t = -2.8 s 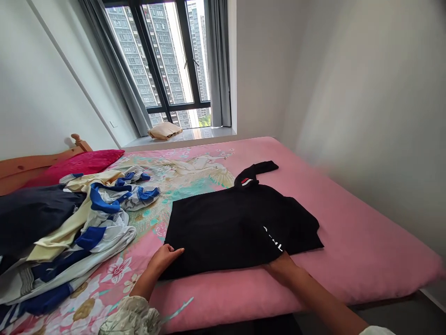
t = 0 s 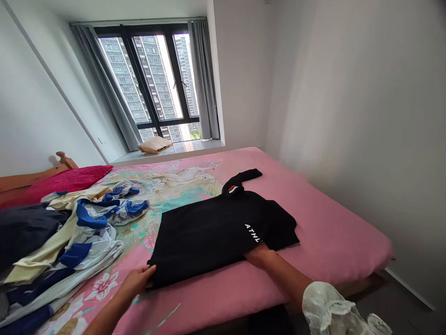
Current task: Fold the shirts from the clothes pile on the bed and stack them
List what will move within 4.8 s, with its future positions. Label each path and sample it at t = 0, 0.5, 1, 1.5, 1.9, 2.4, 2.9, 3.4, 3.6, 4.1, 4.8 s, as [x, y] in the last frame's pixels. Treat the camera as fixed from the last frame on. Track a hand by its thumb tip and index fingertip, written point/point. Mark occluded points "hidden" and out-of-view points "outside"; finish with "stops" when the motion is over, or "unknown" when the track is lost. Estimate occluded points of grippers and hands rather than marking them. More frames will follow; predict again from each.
black long-sleeve shirt: [220, 233] [220, 233] [219, 230] [219, 232] [219, 225] [219, 226] [219, 226] [219, 224] stops
left hand: [163, 259]/[155, 271] [164, 260]/[164, 260] [183, 257]/[188, 249] [216, 259]/[211, 244] [232, 233]/[237, 232] [241, 234]/[238, 222] [244, 234]/[238, 222] [241, 231]/[237, 219] [238, 223]/[246, 213] [244, 218]/[245, 219] [256, 233]/[257, 221]

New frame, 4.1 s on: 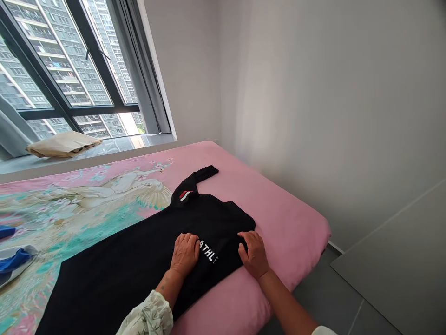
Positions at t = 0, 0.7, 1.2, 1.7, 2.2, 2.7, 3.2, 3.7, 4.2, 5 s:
black long-sleeve shirt: [162, 259] [160, 264] [161, 266] [160, 266] [161, 267] [159, 267] [159, 266] [159, 277] [157, 283] outside
left hand: [197, 241]/[199, 241] [213, 261]/[213, 242] [202, 259]/[202, 241] [199, 260]/[201, 243] [202, 259]/[206, 247] [208, 255]/[206, 239] [188, 268]/[186, 249] outside outside outside
right hand: [242, 244]/[238, 237] [237, 256]/[229, 252] [225, 277]/[219, 271] [211, 290]/[206, 266] [223, 267]/[224, 247] [251, 250]/[247, 239] [241, 264]/[243, 243] [224, 280]/[223, 254] [246, 264]/[225, 258] outside

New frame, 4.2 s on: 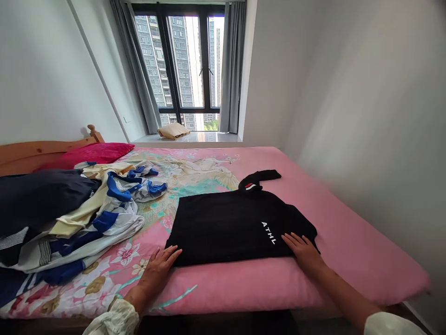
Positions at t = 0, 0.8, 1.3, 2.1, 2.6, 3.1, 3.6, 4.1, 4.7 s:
black long-sleeve shirt: [236, 225] [231, 249] [232, 250] [233, 250] [230, 246] [234, 243] [237, 235] stops
left hand: [163, 264]/[182, 250] [173, 280]/[191, 269] [182, 274]/[172, 255] [175, 289]/[171, 268] [193, 266]/[191, 249] [207, 252]/[208, 236] [260, 247]/[259, 233] stops
right hand: [303, 249]/[282, 237] [254, 272]/[244, 255] [244, 256]/[248, 241] [235, 263]/[238, 246] [230, 261]/[232, 242] [326, 263]/[314, 251] [320, 264]/[313, 257] [324, 267]/[312, 257] [335, 271]/[331, 254]

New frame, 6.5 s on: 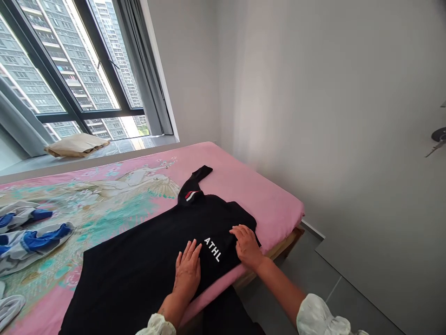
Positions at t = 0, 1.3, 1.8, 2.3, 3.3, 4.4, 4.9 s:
black long-sleeve shirt: [171, 255] [171, 266] [169, 269] [173, 268] [172, 258] [176, 242] [175, 254]
left hand: [195, 257]/[202, 245] outside outside outside [115, 289]/[125, 268] [99, 258]/[100, 251] unknown
right hand: [240, 243]/[231, 232] [230, 266]/[212, 256] [228, 262]/[212, 258] [227, 264]/[213, 259] [179, 246]/[175, 239] [191, 181]/[193, 182] [194, 173]/[198, 174]

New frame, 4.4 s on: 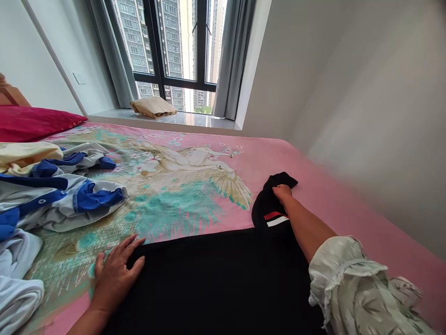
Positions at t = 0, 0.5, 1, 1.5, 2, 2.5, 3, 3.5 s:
black long-sleeve shirt: [244, 284] outside outside outside outside outside outside outside
right hand: [270, 184]/[273, 187] [351, 189]/[349, 192] outside outside outside outside/[202, 319] outside/[394, 306] outside

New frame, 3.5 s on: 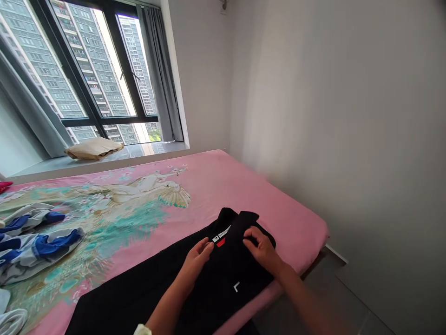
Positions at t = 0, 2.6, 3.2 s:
black long-sleeve shirt: [192, 287] [192, 278] [192, 279]
left hand: [212, 242]/[209, 237] [173, 266]/[168, 253] unknown
right hand: [246, 239]/[245, 238] [230, 213]/[230, 218] [199, 234]/[198, 225]

